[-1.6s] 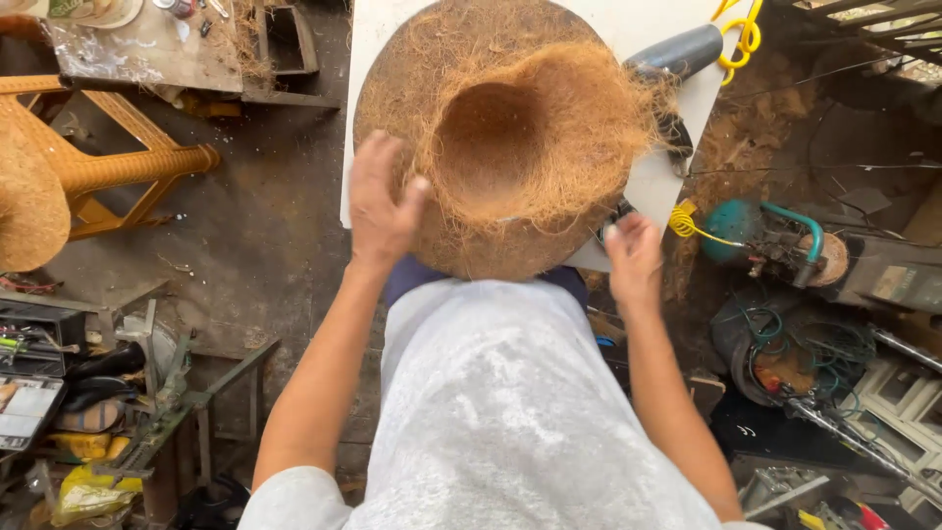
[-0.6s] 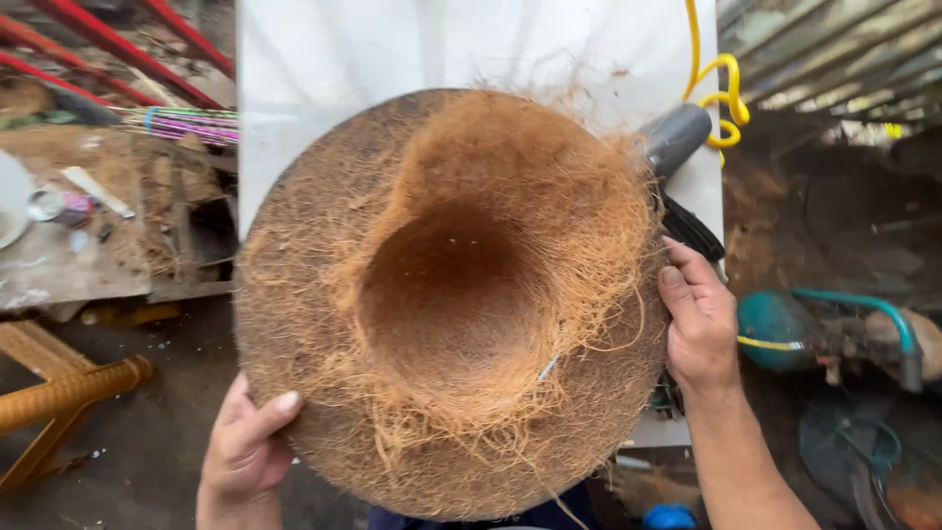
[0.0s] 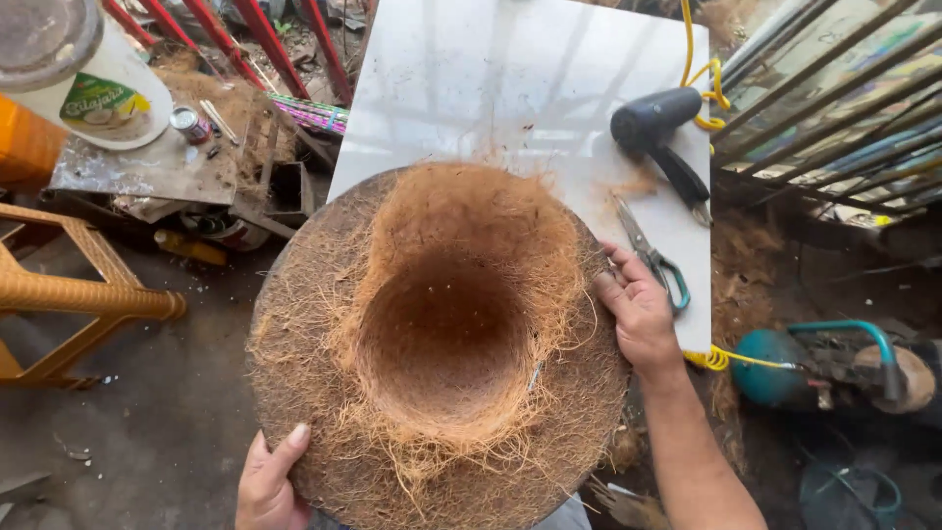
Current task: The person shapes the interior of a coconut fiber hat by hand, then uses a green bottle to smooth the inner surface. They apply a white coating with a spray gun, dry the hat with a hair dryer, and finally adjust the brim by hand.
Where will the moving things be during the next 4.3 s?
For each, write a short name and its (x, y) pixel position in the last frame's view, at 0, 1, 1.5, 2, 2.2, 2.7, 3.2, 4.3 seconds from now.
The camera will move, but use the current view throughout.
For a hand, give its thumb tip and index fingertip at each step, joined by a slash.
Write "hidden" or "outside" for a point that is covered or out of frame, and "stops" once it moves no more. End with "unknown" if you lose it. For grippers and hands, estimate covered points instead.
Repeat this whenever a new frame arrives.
coconut fiber hat: (442, 347) (460, 389) (461, 391) (451, 422) (461, 401) (451, 406) (438, 395) (422, 408)
left hand: (301, 428)/(301, 411) (349, 422)/(348, 403) (364, 436)/(345, 408) (455, 526)/(451, 480) (495, 515)/(488, 458) (477, 490)/(484, 449) (322, 413)/(297, 389) (437, 500)/(423, 473)
right hand: (598, 278)/(600, 244) (595, 363)/(606, 340) (590, 364)/(599, 341) (564, 468)/(541, 451) (549, 479)/(507, 445) (606, 406)/(602, 382) (575, 429)/(582, 413) (466, 499)/(441, 465)

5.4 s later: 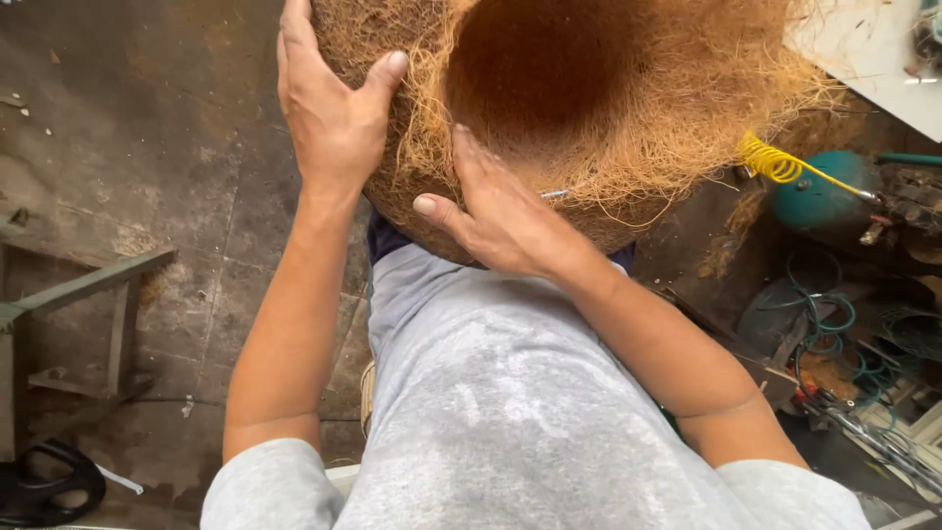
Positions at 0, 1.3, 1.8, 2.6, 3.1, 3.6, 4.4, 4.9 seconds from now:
coconut fiber hat: (542, 74) (540, 81) (536, 77) (524, 91) (532, 102) (528, 108) stops
left hand: (399, 41)/outside (513, 199)/(519, 180) (508, 167)/(505, 184) (507, 198)/(499, 178) (481, 202)/(511, 172) (496, 195)/(503, 159) (475, 198)/(486, 192) (500, 206)/(500, 159)
right hand: (415, 203)/(455, 128) (558, 206)/(560, 177) (596, 194)/(588, 162) (527, 175)/(555, 181) (531, 168)/(550, 171) (550, 181)/(553, 119) (518, 166)/(521, 139) (516, 164)/(520, 139)

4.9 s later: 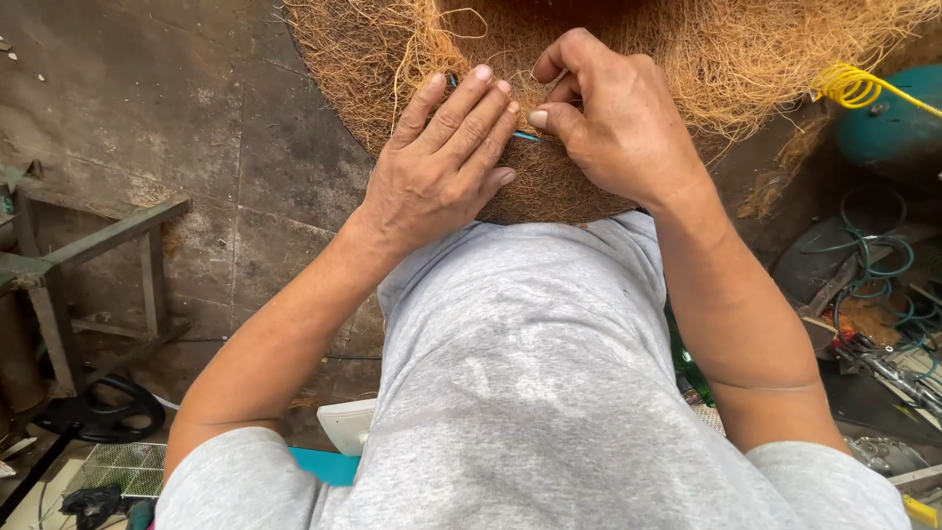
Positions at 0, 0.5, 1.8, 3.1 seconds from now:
left hand: (518, 166)/(517, 108) (516, 158)/(525, 114) (514, 146)/(514, 121) (484, 144)/(496, 132)
right hand: (536, 114)/(543, 82) (570, 159)/(578, 94) (597, 149)/(602, 120) (532, 145)/(536, 120)

